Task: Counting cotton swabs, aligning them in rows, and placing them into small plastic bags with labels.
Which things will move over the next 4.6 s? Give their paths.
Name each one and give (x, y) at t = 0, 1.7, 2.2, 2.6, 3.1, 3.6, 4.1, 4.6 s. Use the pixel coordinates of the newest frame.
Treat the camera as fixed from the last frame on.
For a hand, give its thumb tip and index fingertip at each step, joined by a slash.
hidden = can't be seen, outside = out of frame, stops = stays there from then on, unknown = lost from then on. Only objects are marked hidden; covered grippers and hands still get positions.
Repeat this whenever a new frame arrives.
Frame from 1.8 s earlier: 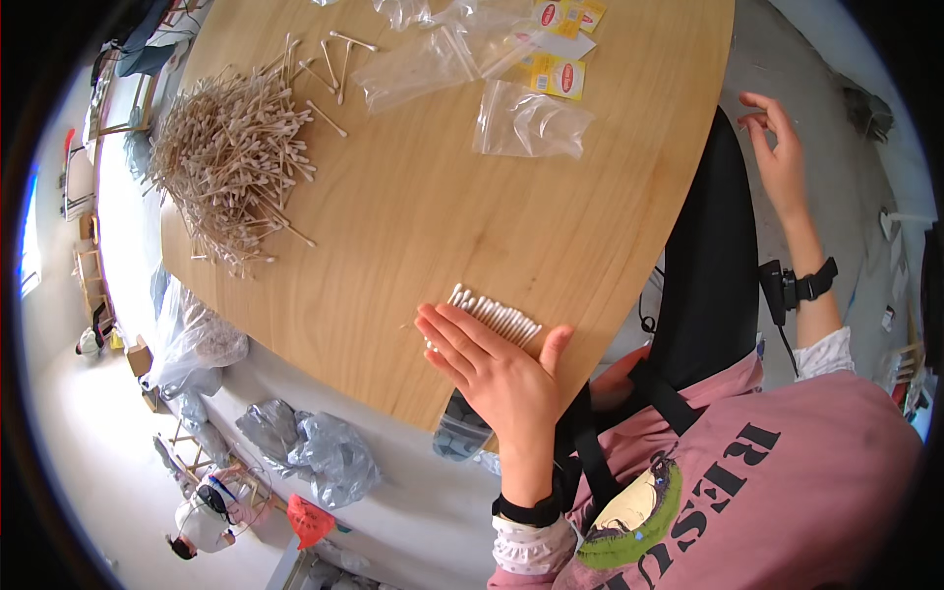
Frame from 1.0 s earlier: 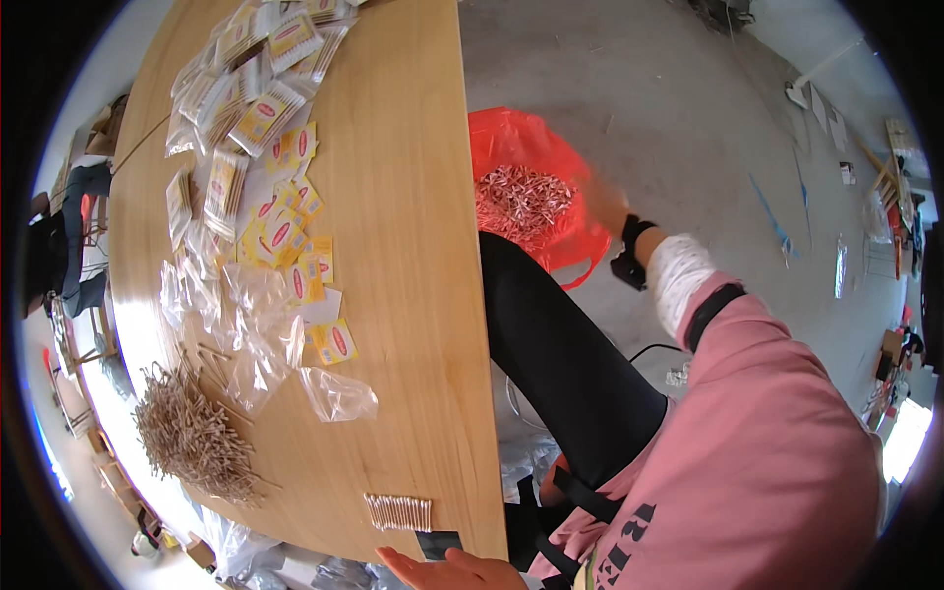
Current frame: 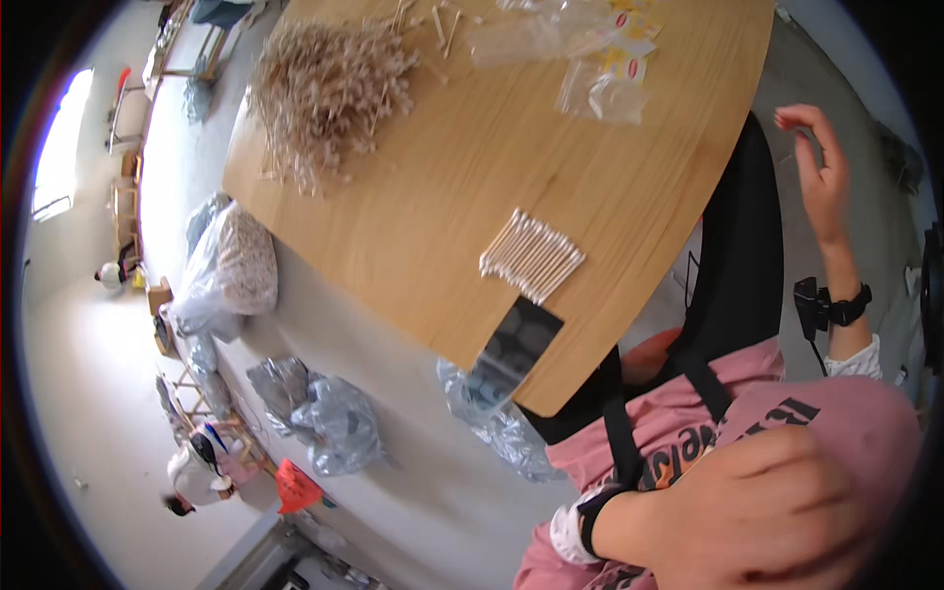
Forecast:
row of cotton swabs: (533, 257) (550, 244) (524, 253) (524, 253) (524, 253) (527, 258) stops
single cotton swab: hidden (605, 193) (805, 138) hidden hidden hidden hidden hidden
left hand: (798, 528)/(825, 528) (683, 292)/(584, 245) (492, 337)/(442, 313) (449, 338)/(428, 300) (458, 308)/(442, 252) (478, 329)/(456, 267) (491, 349)/(460, 291) (497, 346)/(466, 290)
right hand: (796, 139)/(782, 115) (613, 208)/(605, 198) (814, 122)/(807, 114) (763, 121)/(732, 95) (567, 167)/(520, 155) (593, 206)/(541, 175) (614, 222)/(554, 184) (614, 235)/(560, 190)

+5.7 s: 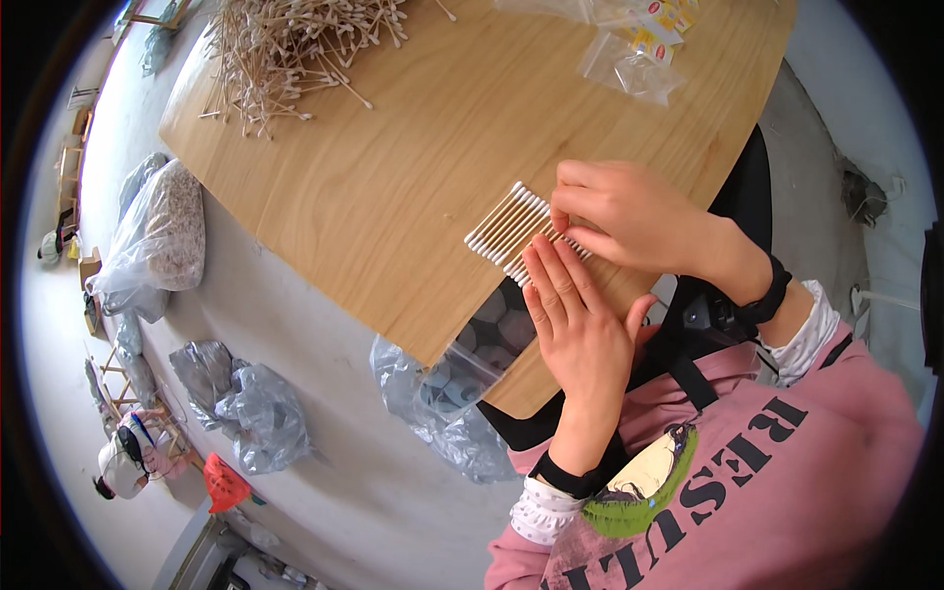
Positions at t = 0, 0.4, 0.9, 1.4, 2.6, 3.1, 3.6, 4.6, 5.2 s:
single cotton swab: (549, 242) (547, 243) (733, 139) hidden hidden hidden hidden hidden hidden
right hand: (573, 232)/(575, 221) (582, 219)/(581, 206) (760, 160)/(751, 155) (769, 125)/(767, 109) (637, 171)/(587, 134) (583, 148)/(564, 131) (575, 161)/(565, 146) (568, 210)/(562, 159) (555, 274)/(532, 188)

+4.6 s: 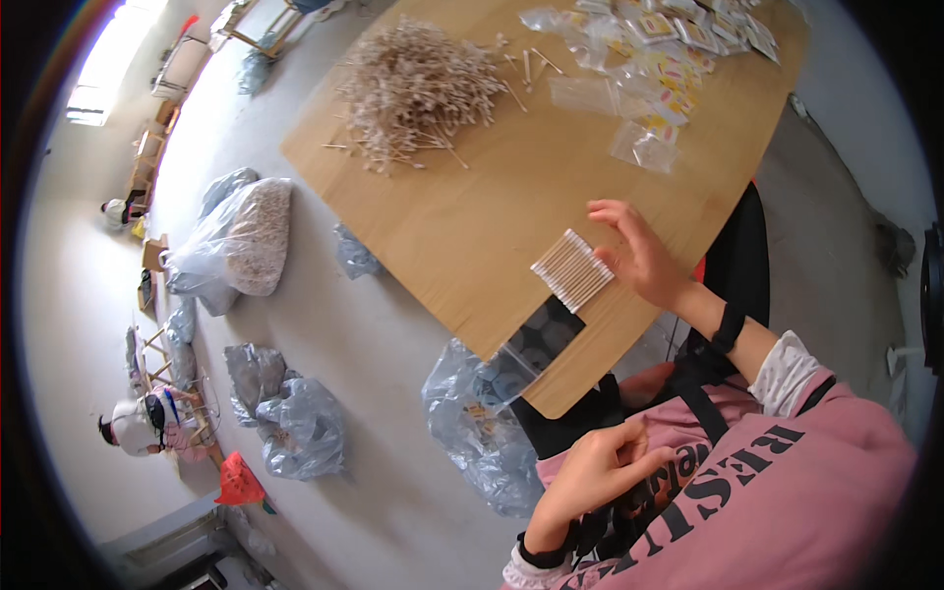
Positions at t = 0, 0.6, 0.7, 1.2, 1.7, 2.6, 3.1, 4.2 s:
row of cotton swabs: (572, 270) (570, 269) (573, 268) (569, 264) (566, 266) (564, 263) (557, 278) (568, 251)
single cotton swab: hidden hidden hidden hidden hidden (703, 206) (761, 209) hidden
left hand: (673, 460)/(633, 471) (676, 457)/(652, 461) (637, 404)/(621, 420) (530, 307)/(506, 280) unknown
right hand: (598, 250)/(595, 214) (588, 302)/(573, 233) (588, 302)/(573, 233) (609, 239)/(584, 220) (590, 269)/(592, 263) (718, 211)/(718, 201) (772, 211)/(768, 205) (607, 210)/(561, 194)

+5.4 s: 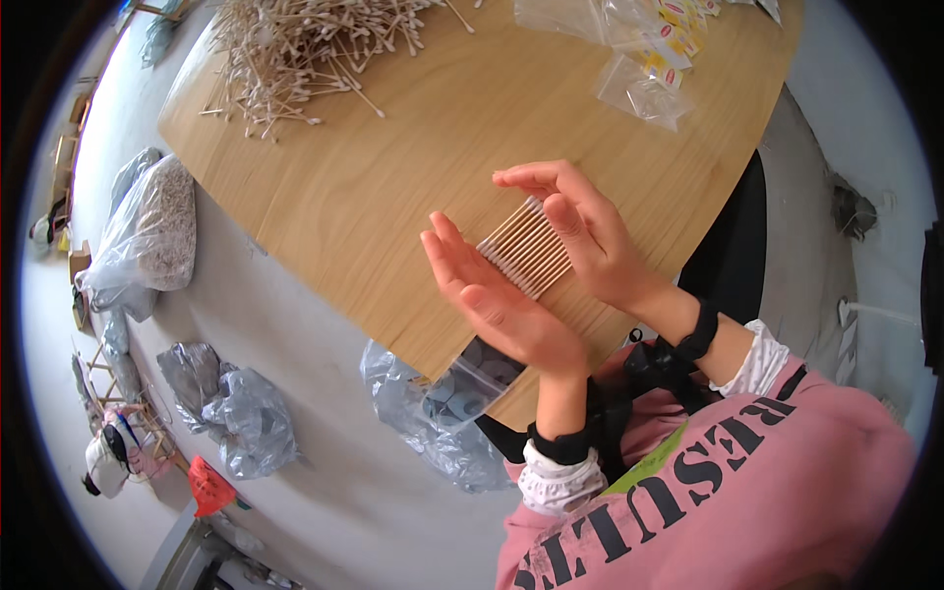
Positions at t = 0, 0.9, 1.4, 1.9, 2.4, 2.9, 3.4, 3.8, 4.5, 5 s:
row of cotton swabs: (531, 248) (538, 250) (535, 248) (542, 254) (531, 239) (527, 229) (532, 247) (541, 242) (541, 242) (530, 238)
left hand: (453, 292)/(424, 231) (460, 317)/(433, 233) (465, 318)/(430, 232) (481, 319)/(446, 242) (465, 298)/(439, 228) (453, 285)/(433, 205) (623, 269)/(508, 218) (606, 263)/(482, 218) (548, 261)/(444, 223) (623, 261)/(510, 209)
right hand: (544, 201)/(509, 177) (591, 216)/(527, 170) (584, 217)/(527, 176) (594, 227)/(535, 190) (564, 189)/(514, 183) (576, 165)/(514, 165) (657, 175)/(600, 152) (640, 192)/(571, 156) (578, 184)/(559, 164) (573, 217)/(573, 205)

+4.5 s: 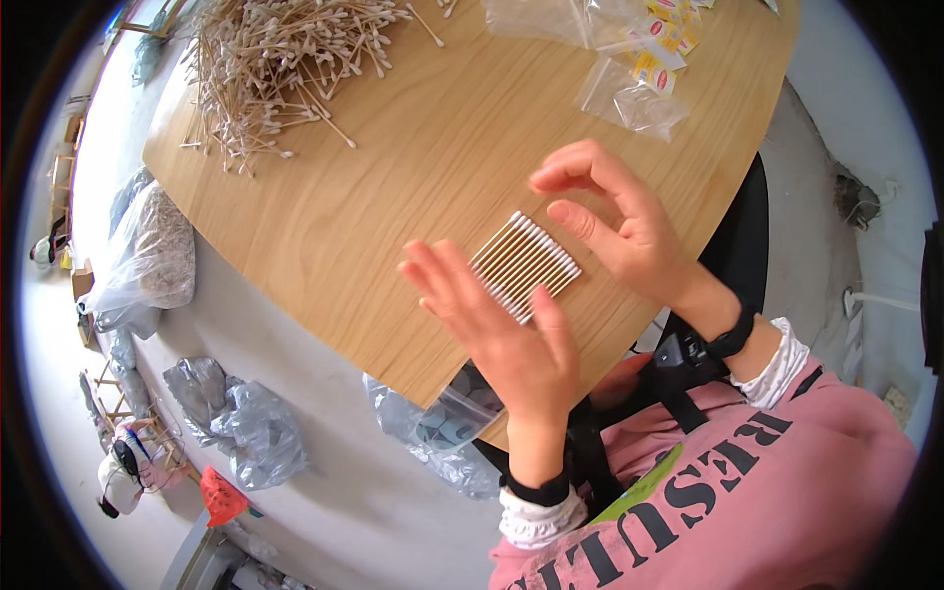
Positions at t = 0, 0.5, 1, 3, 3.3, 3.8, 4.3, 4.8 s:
row of cotton swabs: (524, 267) (516, 258) (520, 255) (521, 272) (511, 274) (499, 285) (536, 278) (536, 278)
single cotton swab: hidden hidden hidden (551, 294) (534, 299) (586, 290) hidden hidden
left hand: (526, 295)/(416, 256) (617, 277)/(493, 229) (619, 275)/(498, 226) (589, 296)/(474, 245) (566, 305)/(458, 250) (547, 309)/(436, 260) (538, 290)/(437, 259) (452, 366)/(399, 303)
right hand: (559, 208)/(539, 182) (560, 234)/(560, 222) (604, 182)/(603, 169) (570, 287)/(576, 278) (553, 292)/(554, 277) (621, 290)/(618, 267) (790, 175)/(781, 151) (624, 231)/(544, 165)

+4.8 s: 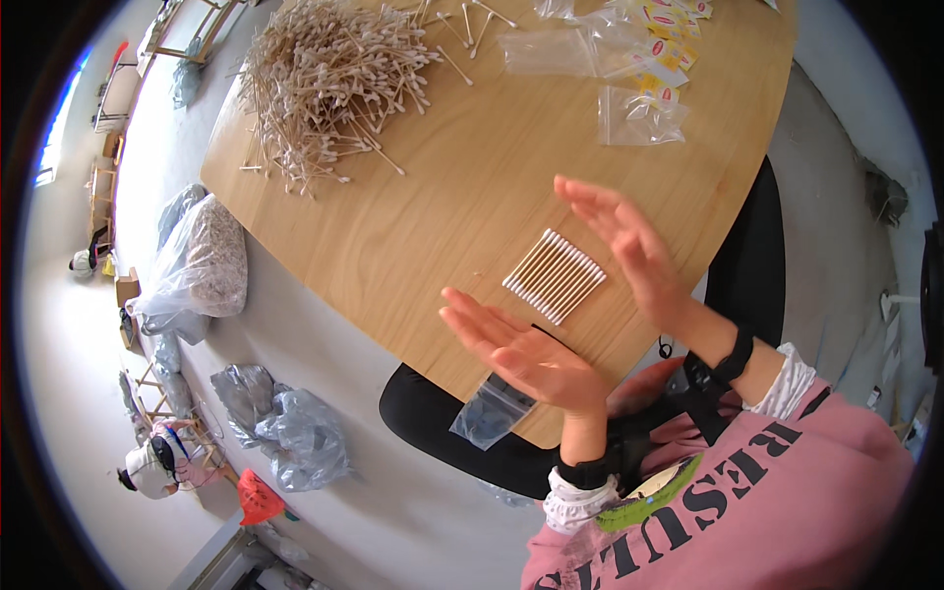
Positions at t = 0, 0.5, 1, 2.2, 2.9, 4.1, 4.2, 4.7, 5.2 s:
left hand: (490, 353)/(447, 304) (488, 352)/(452, 290) (599, 313)/(491, 276) unknown
right hand: (627, 234)/(565, 185) (618, 231)/(546, 195) (658, 208)/(584, 167) (616, 268)/(621, 279) (621, 257)/(614, 270) (605, 243)/(600, 253) (604, 242)/(595, 250) (600, 240)/(588, 246) (596, 240)/(583, 243)

